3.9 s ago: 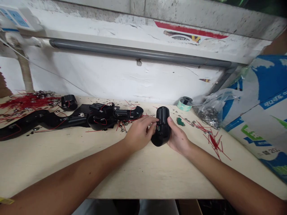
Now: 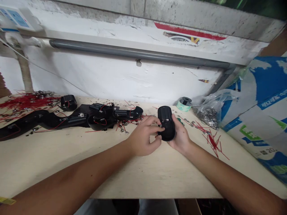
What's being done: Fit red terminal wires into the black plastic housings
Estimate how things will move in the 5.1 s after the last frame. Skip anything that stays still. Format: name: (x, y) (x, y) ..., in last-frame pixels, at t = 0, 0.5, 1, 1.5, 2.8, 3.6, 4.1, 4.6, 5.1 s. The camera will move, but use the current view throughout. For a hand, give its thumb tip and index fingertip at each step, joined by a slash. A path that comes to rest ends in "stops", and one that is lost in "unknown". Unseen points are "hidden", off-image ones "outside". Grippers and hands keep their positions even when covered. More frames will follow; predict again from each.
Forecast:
black plastic housing: (166, 124) (166, 124) (165, 126) (165, 123) (169, 119) (163, 130) (161, 132) stops
red wire with metal terminal: hidden hidden hidden hidden hidden (149, 109) (154, 116) (166, 112) (161, 117)
left hand: (160, 137)/(168, 132) (158, 133)/(167, 124) (159, 135)/(166, 129) (154, 127)/(162, 120) (144, 122)/(142, 126) (142, 114)/(144, 110) (146, 119)/(150, 112) (143, 125)/(149, 116) (156, 121)/(158, 117)
right hand: (171, 113)/(162, 116) (171, 113)/(161, 115) (168, 114)/(159, 116) (171, 113)/(162, 115) (175, 113)/(174, 110) (165, 121)/(162, 116) (167, 116)/(160, 118) (169, 114)/(167, 116) (163, 120)/(160, 122)

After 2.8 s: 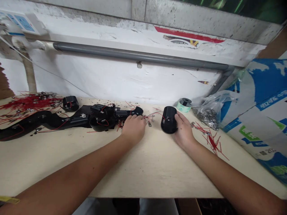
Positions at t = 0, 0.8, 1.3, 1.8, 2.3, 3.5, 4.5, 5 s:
black plastic housing: (169, 120) (163, 130) (162, 133) (162, 133) (162, 133) (159, 131) stops
red wire with metal terminal: hidden (150, 110) (154, 117) (166, 113) (161, 117) (158, 121) (160, 122) (162, 122)
left hand: (145, 123)/(143, 127) (142, 114)/(144, 111) (147, 119)/(151, 113) (144, 126)/(150, 117) (156, 122)/(158, 118) (154, 121)/(157, 122) (156, 122)/(158, 122) (155, 124)/(158, 125)
right hand: (175, 114)/(174, 111) (165, 122)/(162, 117) (167, 117)/(160, 119) (169, 115)/(167, 116) (163, 121)/(160, 123) (160, 125)/(159, 117) (160, 125)/(158, 124) (159, 126)/(156, 128)

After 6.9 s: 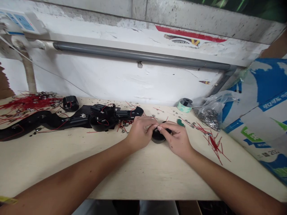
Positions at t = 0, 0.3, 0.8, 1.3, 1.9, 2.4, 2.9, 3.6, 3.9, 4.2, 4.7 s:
red wire with metal terminal: (162, 122) (162, 122) (162, 122) (162, 122) (162, 122) (162, 123) (162, 123) (162, 122) (160, 122) (160, 119) (159, 116)
left hand: (157, 124)/(159, 129) (155, 124)/(159, 129) (155, 124)/(159, 129) (156, 124)/(160, 129) (155, 124)/(159, 129) (156, 124)/(160, 129) (156, 124)/(161, 129) (156, 123)/(160, 127) (156, 124)/(158, 123) (157, 127)/(158, 127) (158, 124)/(162, 121)
right hand: (159, 127)/(157, 129) (159, 128)/(156, 131) (159, 128)/(156, 129) (159, 128)/(156, 130) (159, 128)/(156, 131) (159, 127)/(156, 130) (159, 126)/(156, 129) (159, 126)/(156, 128) (161, 124)/(158, 123) (166, 121)/(164, 120) (161, 125)/(160, 126)

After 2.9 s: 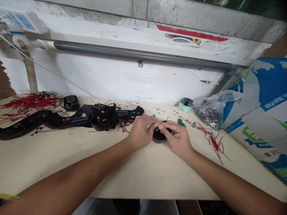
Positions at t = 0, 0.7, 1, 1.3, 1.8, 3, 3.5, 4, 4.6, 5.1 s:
red wire with metal terminal: (163, 122) (163, 121) (160, 122) (161, 119) (159, 115) (155, 119) (155, 118) (156, 120) (159, 127) (159, 128)
left hand: (157, 123)/(161, 129) (157, 123)/(160, 127) (157, 123)/(159, 122) (157, 126)/(158, 127) (158, 124)/(162, 121) (156, 124)/(156, 127) (156, 124)/(157, 127) (156, 123)/(158, 128) (159, 128)/(161, 131) (158, 129)/(159, 133)
right hand: (159, 126)/(157, 129) (160, 125)/(157, 127) (161, 124)/(158, 123) (167, 121)/(165, 120) (162, 124)/(161, 126) (165, 122)/(164, 116) (164, 125)/(160, 119) (163, 123)/(162, 121) (161, 122)/(157, 119) (160, 122)/(157, 119)

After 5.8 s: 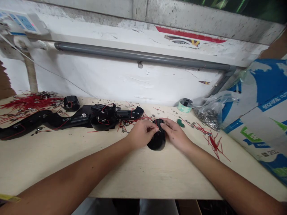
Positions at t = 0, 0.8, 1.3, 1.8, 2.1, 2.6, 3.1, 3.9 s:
black plastic housing: (157, 135) (157, 135) (161, 130) (157, 129) (156, 128) (158, 129) (158, 129) (157, 127)
left hand: (158, 129)/(158, 134) (158, 132)/(159, 133) (151, 126)/(153, 131) (158, 124)/(156, 128) (158, 122)/(155, 125) (158, 124)/(153, 127) (160, 124)/(154, 127) (158, 122)/(156, 124)
right hand: (159, 123)/(157, 120) (159, 123)/(156, 120) (164, 119)/(161, 117) (162, 121)/(159, 115) (159, 124)/(157, 127) (159, 125)/(160, 131) (160, 124)/(162, 134) (159, 123)/(158, 128)

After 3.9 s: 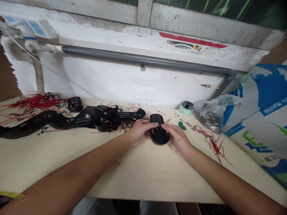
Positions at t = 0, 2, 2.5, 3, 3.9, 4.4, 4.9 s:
black plastic housing: (132, 115) (135, 115) (150, 120) (159, 129) (153, 133) (154, 135) (152, 136)
left hand: (160, 124)/(158, 126) (141, 120)/(138, 107) (144, 123)/(161, 112) (153, 135)/(176, 130) (151, 123)/(151, 123) (156, 124)/(155, 123) (155, 121)/(155, 123)

